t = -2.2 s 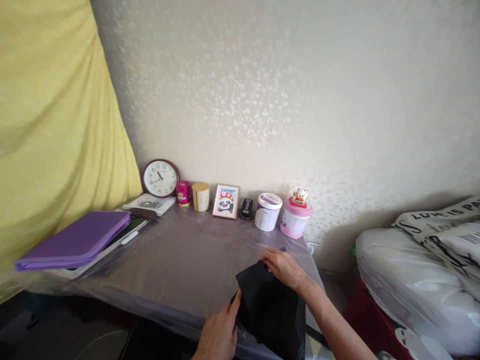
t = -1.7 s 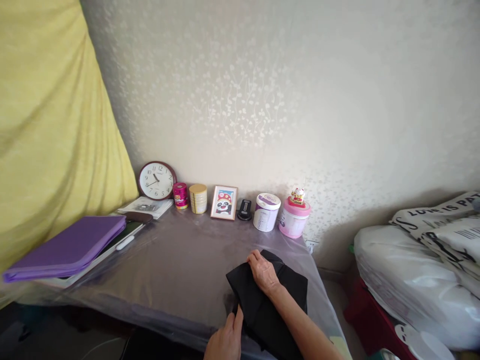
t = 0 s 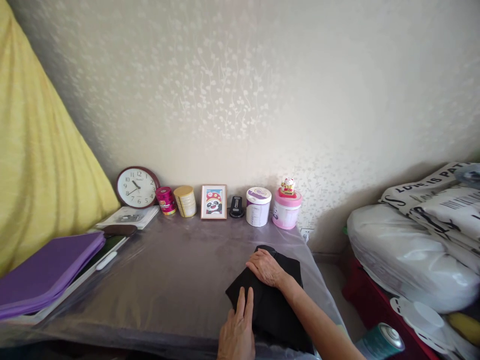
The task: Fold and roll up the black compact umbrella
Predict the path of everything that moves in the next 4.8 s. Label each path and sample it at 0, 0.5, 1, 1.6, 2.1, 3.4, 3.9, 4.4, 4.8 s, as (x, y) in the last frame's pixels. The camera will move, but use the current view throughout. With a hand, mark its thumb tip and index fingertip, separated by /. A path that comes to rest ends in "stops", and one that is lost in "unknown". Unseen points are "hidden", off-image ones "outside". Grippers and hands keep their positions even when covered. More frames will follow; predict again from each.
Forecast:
left hand: (238, 331)/(251, 290) (238, 332)/(250, 289) (239, 339)/(252, 292) (243, 335)/(245, 296) (248, 328)/(248, 301) (246, 341)/(252, 292) (245, 336)/(250, 291) (247, 334)/(248, 292) (247, 333)/(247, 295)
right hand: (248, 263)/(250, 269) (293, 250)/(289, 249) (294, 287)/(291, 288) (249, 261)/(250, 257) (245, 264)/(241, 266) (256, 250)/(254, 256) (289, 254)/(287, 252) (293, 289)/(291, 288) (263, 262)/(262, 256)

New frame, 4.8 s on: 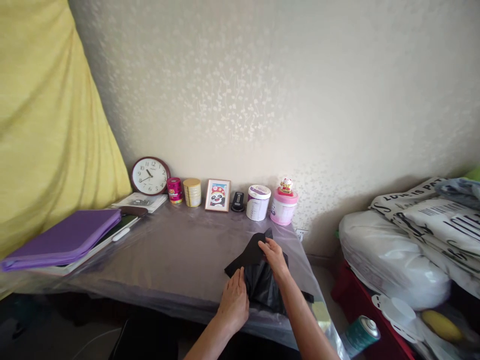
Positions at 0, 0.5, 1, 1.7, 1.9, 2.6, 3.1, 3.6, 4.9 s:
left hand: (241, 299)/(243, 271) (242, 295)/(240, 276) (251, 290)/(254, 269) (250, 297)/(249, 270) (245, 298)/(248, 269) (238, 301)/(246, 267) (239, 297)/(245, 267) (238, 295)/(243, 268) (243, 299)/(249, 268)
right hand: (259, 241)/(258, 239) (246, 245)/(248, 240) (240, 252)/(236, 251) (245, 247)/(242, 249) (249, 240)/(246, 246) (289, 259)/(288, 259) (284, 266)/(280, 268) (258, 240)/(257, 237) (247, 256)/(240, 254)

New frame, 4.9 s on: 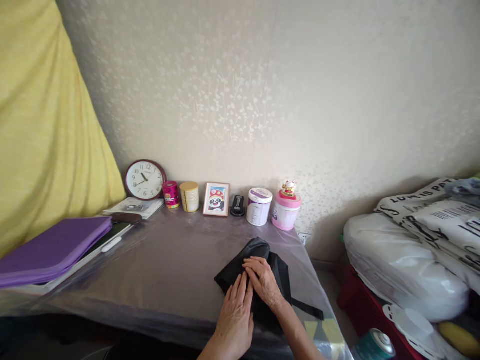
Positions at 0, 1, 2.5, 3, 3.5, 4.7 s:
black compact umbrella: (257, 281) (256, 280) (282, 279) (265, 280) (268, 285) (267, 288)
left hand: (245, 317)/(252, 281) (236, 320)/(244, 275) (240, 303)/(241, 287) (243, 310)/(236, 272) (243, 317)/(241, 274) (243, 326)/(244, 286)
right hand: (249, 267)/(241, 265) (257, 253)/(252, 248) unknown

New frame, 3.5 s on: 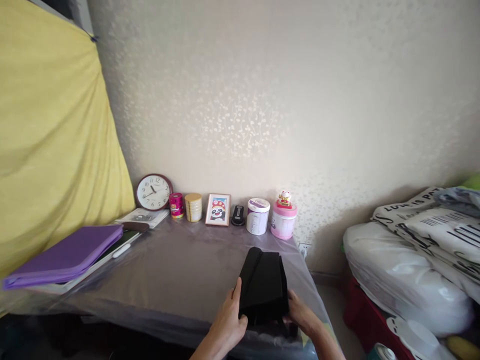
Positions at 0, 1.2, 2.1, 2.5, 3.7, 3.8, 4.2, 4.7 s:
left hand: (239, 319)/(238, 278) (239, 327)/(241, 290) (248, 338)/(253, 292) (240, 344)/(252, 290) (238, 327)/(247, 283) (238, 326)/(247, 282) (237, 333)/(247, 283) (243, 334)/(247, 288)

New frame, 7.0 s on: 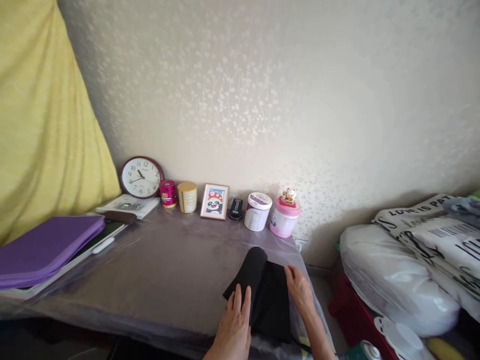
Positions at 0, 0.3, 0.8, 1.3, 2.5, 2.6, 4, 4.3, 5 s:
black compact umbrella: (262, 292) (261, 292) (260, 293) (256, 290) (256, 292) (256, 291) (282, 294) (268, 295) (263, 293)
left hand: (242, 332)/(249, 288) (236, 341)/(247, 288) (235, 334)/(244, 287) (237, 333)/(242, 295) (233, 322)/(246, 289) (232, 321)/(245, 289) (251, 323)/(237, 266) (241, 319)/(233, 273) (234, 328)/(237, 286)
right hand: (286, 268)/(285, 267) (282, 283)/(282, 284) (265, 264)/(266, 270) (246, 261)/(247, 257) (246, 267)/(239, 269) (247, 262)/(240, 265) unknown

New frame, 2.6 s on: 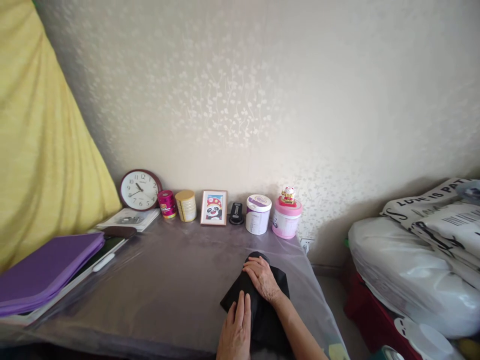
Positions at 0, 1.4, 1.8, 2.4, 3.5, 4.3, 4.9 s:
black compact umbrella: (259, 300) (283, 304) (271, 304) (266, 302) (264, 304) (262, 302) (261, 302)
left hand: (236, 335)/(249, 298) (249, 340)/(234, 276) (242, 335)/(233, 283) (238, 343)/(239, 296) (236, 350)/(237, 306) (246, 352)/(248, 302) (237, 337)/(246, 303)

